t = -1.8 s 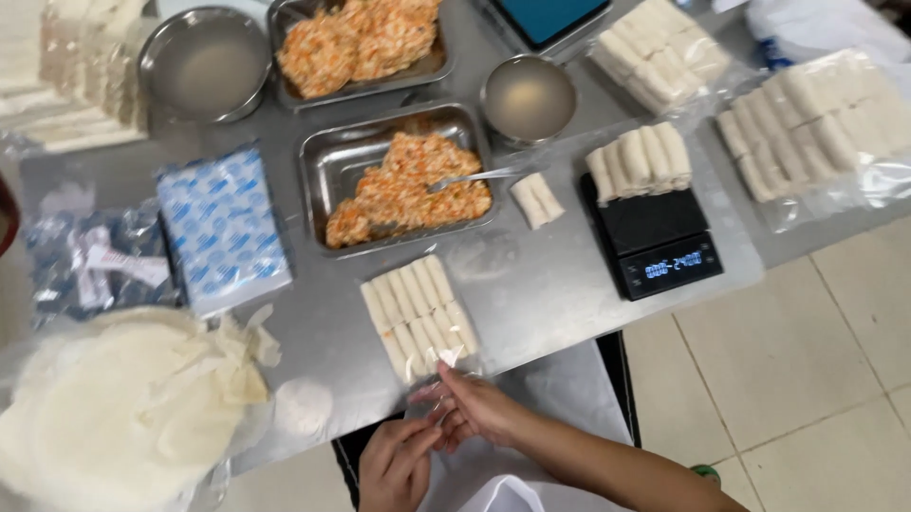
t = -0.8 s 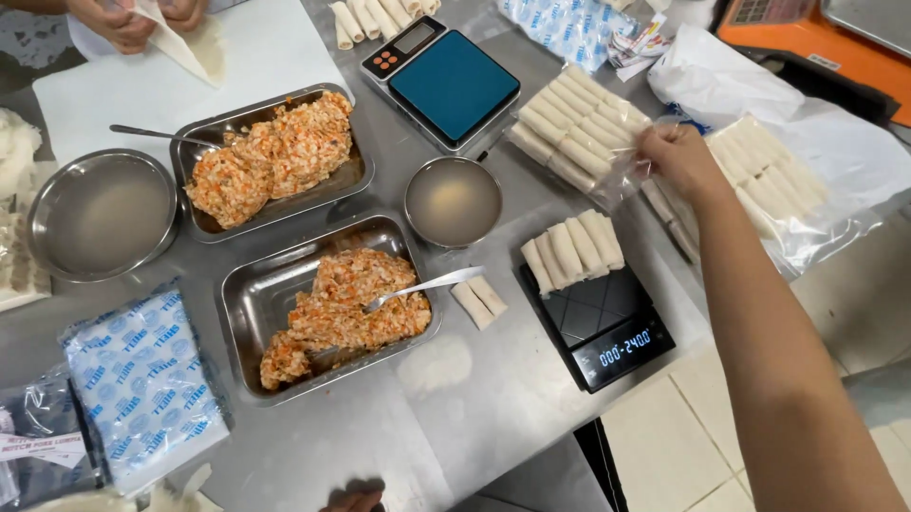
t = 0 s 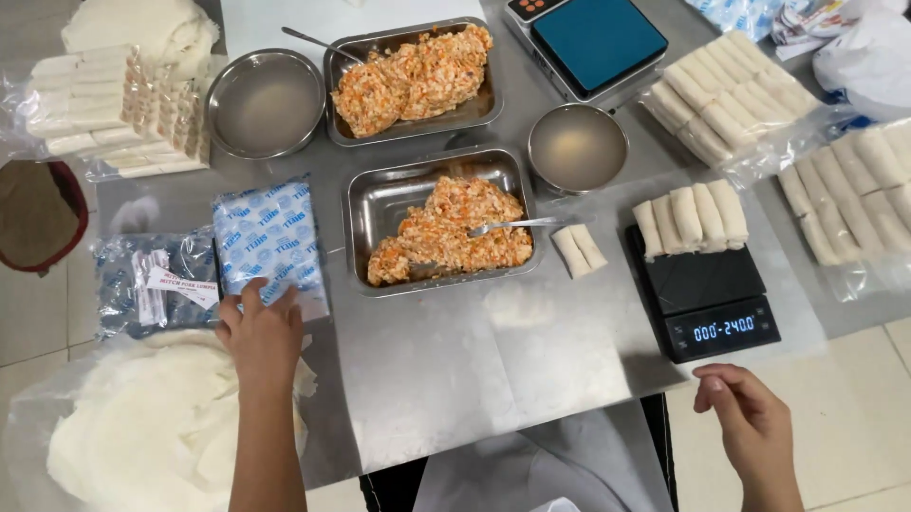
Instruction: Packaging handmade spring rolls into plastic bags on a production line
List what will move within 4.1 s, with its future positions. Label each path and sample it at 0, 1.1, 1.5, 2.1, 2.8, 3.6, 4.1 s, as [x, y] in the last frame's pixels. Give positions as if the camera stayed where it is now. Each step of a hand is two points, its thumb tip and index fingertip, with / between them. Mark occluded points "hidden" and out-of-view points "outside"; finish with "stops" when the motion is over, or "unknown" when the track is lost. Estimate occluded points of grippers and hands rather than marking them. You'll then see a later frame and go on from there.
clear plastic bag: hidden [449, 399] [487, 388] [507, 410] [424, 365] stops
bunch of spring rolls: [692, 215] [692, 215] [692, 215] [692, 215] [701, 214] [569, 332] [580, 353]
left hand: [291, 314]/[295, 295] [539, 408]/[533, 390] [548, 413]/[556, 410] [425, 385]/[415, 355] [675, 255]/[702, 195] [533, 372]/[564, 348] [580, 391]/[561, 353]
right hand: [711, 379]/[695, 380] [532, 417]/[544, 426] [569, 427]/[545, 395] [567, 405]/[507, 378] [697, 260]/[715, 185] [592, 328]/[584, 294] [618, 375]/[601, 342]

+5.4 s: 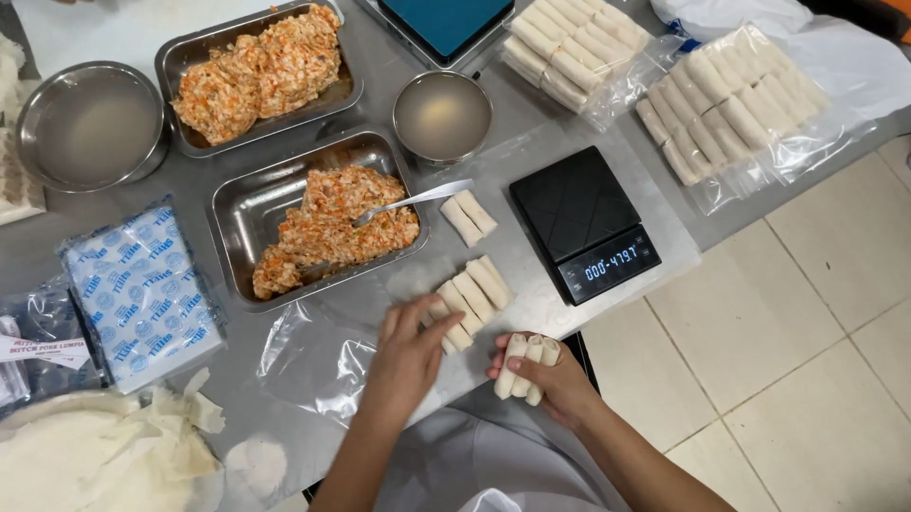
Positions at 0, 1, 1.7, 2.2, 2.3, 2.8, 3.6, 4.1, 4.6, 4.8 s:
clear plastic bag: [320, 363] [320, 363] [320, 363] [320, 363] [320, 363] [320, 363] [320, 363] [330, 368] [318, 376] [303, 386]
bunch of spring rolls: [527, 366] [524, 370] [507, 357] [539, 359] [528, 358] [432, 405] [386, 337] [410, 469] [382, 436] [381, 435]
left hand: [439, 342]/[462, 323] [448, 326]/[466, 310] [476, 374]/[476, 327] [455, 308]/[453, 290] [438, 314]/[446, 290] [438, 408]/[414, 340] [403, 388]/[338, 326] [354, 447]/[360, 443] [347, 447]/[355, 435] [348, 457]/[374, 445]
right hand: [507, 362]/[497, 344] [512, 362]/[503, 342] [492, 357]/[492, 325] [535, 348]/[528, 324] [523, 350]/[514, 322] [445, 396]/[437, 352] [400, 366]/[420, 300] [436, 489]/[429, 401] [404, 464]/[408, 376] [396, 458]/[410, 376]

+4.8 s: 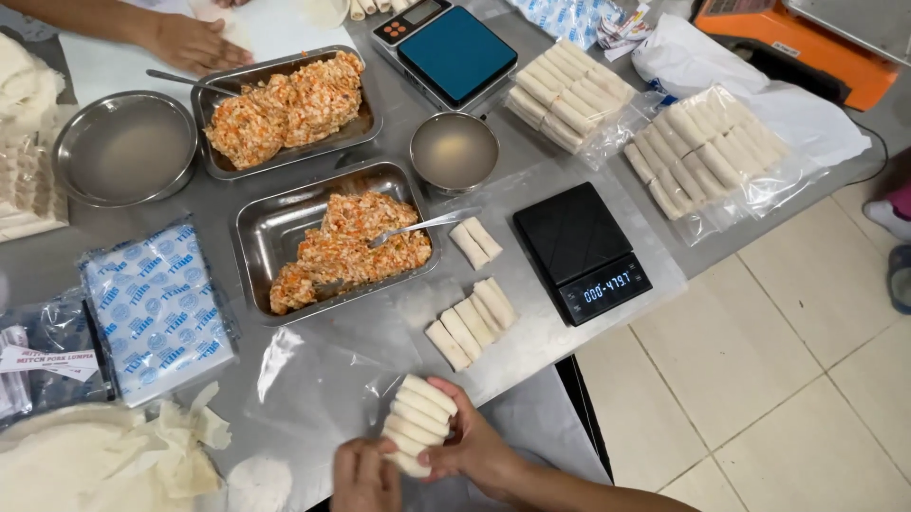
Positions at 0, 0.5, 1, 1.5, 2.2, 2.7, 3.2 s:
clear plastic bag: [327, 391] [343, 392] [351, 389] [367, 391] [356, 409] [363, 391] [332, 399]
bunch of spring rolls: [419, 424] [423, 415] [399, 380] [387, 406] [307, 417] [299, 389] [299, 389]
left hand: [370, 462]/[396, 449] [407, 399]/[412, 385] [434, 393]/[442, 379] [462, 414]/[464, 399] [429, 420]/[424, 377] [430, 433]/[440, 395] [422, 402]/[437, 390]
right hand: [418, 462]/[428, 386] [423, 435]/[420, 383] [430, 421]/[422, 370] [430, 422]/[427, 410] [416, 436]/[397, 406] [396, 426]/[396, 394] [452, 438]/[453, 440]

